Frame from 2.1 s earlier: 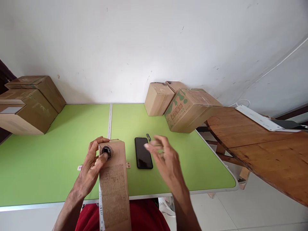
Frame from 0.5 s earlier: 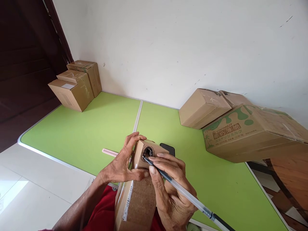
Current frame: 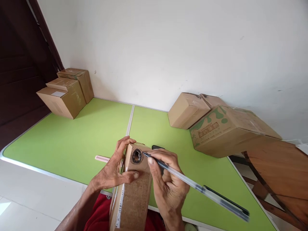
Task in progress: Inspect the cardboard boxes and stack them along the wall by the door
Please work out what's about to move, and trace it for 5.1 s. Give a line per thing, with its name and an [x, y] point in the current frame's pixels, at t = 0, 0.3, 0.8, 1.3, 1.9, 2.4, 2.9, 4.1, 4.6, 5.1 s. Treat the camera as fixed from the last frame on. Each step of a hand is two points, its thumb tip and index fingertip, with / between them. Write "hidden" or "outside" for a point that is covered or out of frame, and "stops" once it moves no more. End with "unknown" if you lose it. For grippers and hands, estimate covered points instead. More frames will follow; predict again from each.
narrow plain cardboard box with a hole: [132, 189] [131, 187] [130, 186] [128, 185] [129, 184] [117, 197] [112, 217] [124, 183] [127, 178] [124, 156]
black smartphone: [158, 150] [158, 150] [158, 150] [160, 162] [185, 174] [139, 176] [138, 179] [168, 164] [167, 161] [166, 157]
black and clear pen: [195, 185] [195, 143] [171, 152] [173, 158] [173, 158] [173, 158] [173, 158] [173, 158] [173, 158] hidden
left hand: [136, 175]/[136, 142] [130, 166]/[127, 140] [127, 165]/[124, 139] [126, 163]/[123, 138] [127, 163]/[125, 138] [123, 166]/[125, 137] [117, 182]/[129, 137] [127, 170]/[124, 139] [128, 167]/[119, 135] [121, 164]/[97, 126]
right hand: [150, 160]/[149, 157] [175, 151]/[177, 158] [174, 162]/[174, 164] [154, 164]/[160, 164] [198, 166]/[165, 156] [152, 161]/[131, 163] [155, 168]/[127, 170] [170, 160]/[171, 168] unknown

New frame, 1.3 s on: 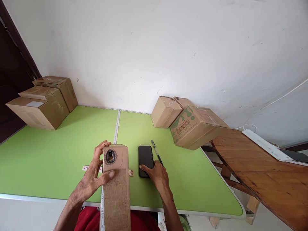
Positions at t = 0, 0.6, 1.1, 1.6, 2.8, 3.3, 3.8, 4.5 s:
narrow plain cardboard box with a hole: [116, 188] [118, 186] [106, 202] [100, 221] [112, 187] [115, 181] [110, 160] [16, 138]
black smartphone: [146, 161] [159, 165] [124, 175] [124, 179] [156, 162] [154, 159] [152, 156] [152, 156]
left hand: [114, 166]/[110, 143] [115, 167]/[112, 143] [110, 170]/[112, 142] [104, 185]/[116, 141] [115, 173]/[111, 144] [115, 171]/[106, 141] [107, 168]/[82, 134] [37, 146]/[11, 156]
right hand: [142, 165]/[148, 163] [172, 158]/[147, 154] [136, 161]/[118, 166] [138, 166]/[114, 173] [156, 158]/[158, 165] unknown

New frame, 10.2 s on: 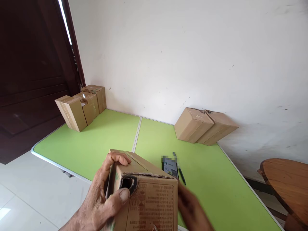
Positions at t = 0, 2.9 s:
large cardboard box with green print: [144, 196] [142, 189]
black and clear pen: [180, 169] [202, 182]
left hand: [127, 186]/[127, 167] [136, 203]/[136, 155]

